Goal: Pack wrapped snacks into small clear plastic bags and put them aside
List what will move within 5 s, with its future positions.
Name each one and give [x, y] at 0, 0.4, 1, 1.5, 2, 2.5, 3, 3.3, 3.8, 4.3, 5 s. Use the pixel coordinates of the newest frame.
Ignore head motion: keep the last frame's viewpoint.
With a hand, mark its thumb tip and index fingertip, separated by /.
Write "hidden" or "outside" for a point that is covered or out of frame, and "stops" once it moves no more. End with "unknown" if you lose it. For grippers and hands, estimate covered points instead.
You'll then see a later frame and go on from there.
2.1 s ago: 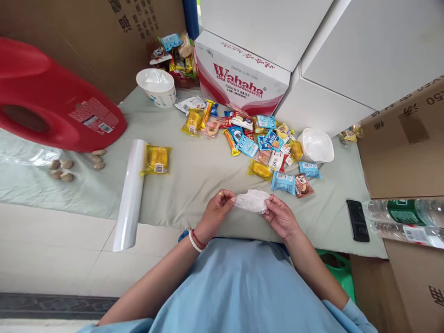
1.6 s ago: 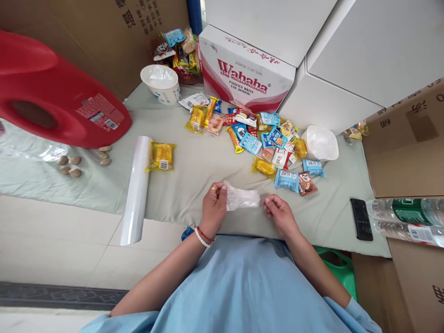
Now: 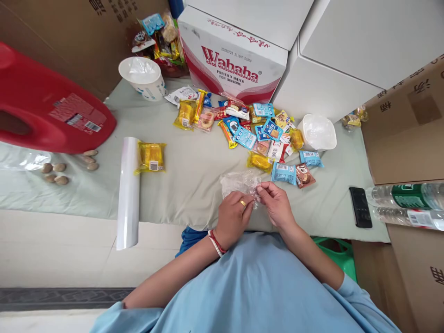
clear plastic wrap sheet: [243, 187] [244, 187] [245, 190] [230, 187] [227, 190] [228, 188] [239, 201] [231, 188] [215, 196] [224, 190] [225, 196]
left hand: [252, 202]/[255, 202] [263, 213]/[254, 200] [231, 191]/[230, 196] [194, 195]/[189, 196] [200, 188]/[195, 190] [229, 198]/[229, 208] [240, 201]/[242, 202] [211, 198]/[210, 194] [182, 202]/[187, 201] [204, 193]/[207, 185] [209, 180]/[209, 166]
right hand: [257, 187]/[256, 189] [262, 188]/[262, 188] [260, 192]/[261, 196] [274, 192]/[276, 194] [251, 185]/[251, 181] [247, 207]/[241, 205] [247, 177]/[258, 155] [263, 172]/[263, 164] [231, 170]/[234, 173] [249, 179]/[251, 183] [266, 165]/[266, 153]

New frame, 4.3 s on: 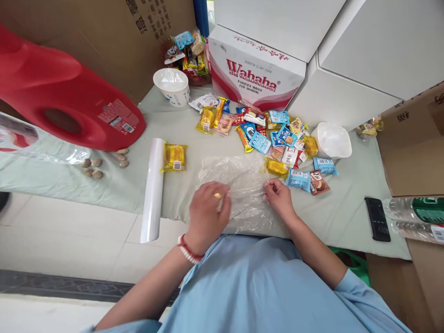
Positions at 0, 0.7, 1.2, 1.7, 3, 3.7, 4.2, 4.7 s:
dark blue snack packet: [248, 130] [248, 130] [248, 130] [248, 130] [244, 190] [246, 186] [244, 194] [244, 194]
dark blue snack packet: hidden hidden hidden hidden [250, 126] [250, 126] [248, 124] [253, 141]
yellow cake packet: [276, 167] [276, 164] [306, 158] stops
light blue cracker packet: [259, 142] [259, 142] [259, 142] [261, 144] [267, 168] stops
left hand: [225, 193]/[227, 186] [226, 182]/[226, 168] [237, 179]/[239, 164] [237, 180]/[237, 164] [234, 179]/[237, 165] [226, 180]/[230, 166] stops
right hand: [265, 183]/[266, 187] [280, 170]/[280, 158] [264, 138]/[263, 130] [266, 136]/[266, 139] [250, 195]/[246, 183] [251, 197]/[256, 186] [247, 129]/[252, 124] [254, 151]/[257, 139]

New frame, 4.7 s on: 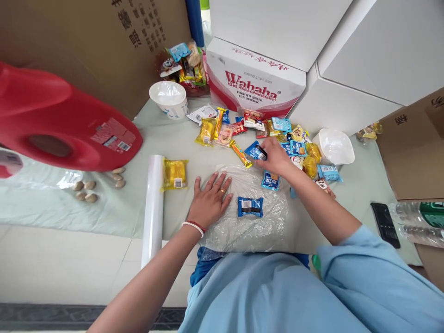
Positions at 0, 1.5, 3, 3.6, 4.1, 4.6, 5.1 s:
clear plastic wrap sheet: [246, 213] [245, 211] [247, 203] [250, 201] [256, 202] [251, 207] [245, 206]
dark blue snack packet: [255, 152] [249, 206] [252, 209] [255, 208] [253, 207] [253, 207] [249, 207]
left hand: [231, 195]/[233, 179] [195, 234]/[223, 223] [243, 213]/[252, 202] [245, 214]/[253, 206] [243, 214]/[248, 207] [240, 214]/[244, 205] [229, 203]/[228, 198]
right hand: [257, 162]/[259, 149] [277, 232]/[269, 227] [253, 196]/[247, 197] [252, 175]/[250, 175] [265, 189]/[258, 178] [266, 212]/[268, 204] [258, 211]/[256, 204]

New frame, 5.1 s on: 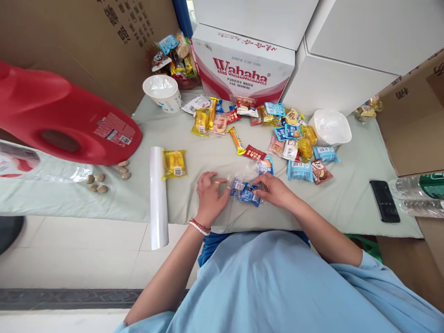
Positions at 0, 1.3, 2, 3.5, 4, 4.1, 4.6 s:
clear plastic wrap sheet: [243, 190] [226, 188] [233, 186] [235, 188] [230, 180] [229, 180] [234, 185]
dark blue snack packet: [246, 193] [237, 191] [238, 191] [238, 197] [239, 193] stops
dark blue snack packet: [246, 191] [237, 188] [238, 189] [238, 195] [239, 191] stops
right hand: [255, 193]/[253, 187] [233, 181]/[233, 182] [236, 179]/[234, 182] [239, 187]/[242, 192] [239, 187]/[240, 191] [242, 182]/[241, 186] [245, 173]/[243, 173]

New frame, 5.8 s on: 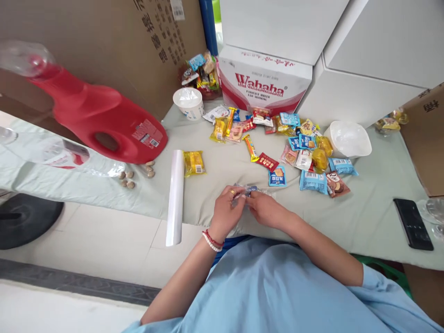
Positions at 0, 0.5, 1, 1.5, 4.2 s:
clear plastic wrap sheet: [243, 193] [255, 193] [242, 190] [239, 191] [380, 120]
dark blue snack packet: [245, 193] [246, 191] [242, 189] [237, 190] [380, 120]
dark blue snack packet: [245, 191] [246, 189] [242, 187] [237, 188] [380, 120]
white paper cup: [189, 103] [189, 103] [189, 103] [189, 103] [234, 126]
crumpled white plastic bag: [187, 97] [187, 97] [187, 97] [187, 97] [234, 132]
left hand: [240, 196]/[245, 194] [248, 200]/[251, 187] [248, 204]/[252, 194] [231, 195]/[228, 190] [226, 147]/[227, 151]
right hand: [249, 208]/[238, 202] [269, 182]/[268, 180] [250, 187]/[251, 189] [243, 184]/[245, 188] [357, 175]/[356, 168]

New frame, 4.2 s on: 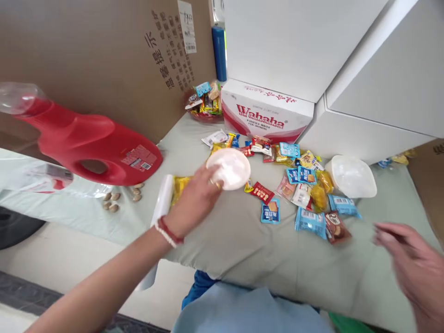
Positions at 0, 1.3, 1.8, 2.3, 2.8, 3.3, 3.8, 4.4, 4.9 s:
white paper cup: [228, 170] [253, 255] [248, 238] [259, 241] [310, 279] [423, 235] hidden hidden hidden
crumpled white plastic bag: [230, 169] [251, 251] [365, 160] [349, 169] stops
red plastic snack bowl: [206, 107] [206, 107] [206, 107] [206, 107] [206, 107] [206, 107] [206, 107] [206, 106] [199, 132]
left hand: [220, 186]/[221, 188] [245, 234]/[238, 214] [236, 226]/[233, 219] [244, 229]/[237, 221] [294, 257]/[281, 240] [269, 250]/[264, 243] [193, 206]/[194, 210] [218, 125]/[215, 121] [203, 154]/[203, 156]
right hand: [362, 239]/[361, 230] [257, 254]/[251, 240] [360, 159]/[367, 163] [350, 161]/[358, 159] [325, 307]/[314, 290] [436, 238]/[439, 245] [408, 177]/[403, 184] [340, 273]/[342, 262] [342, 275]/[340, 262]

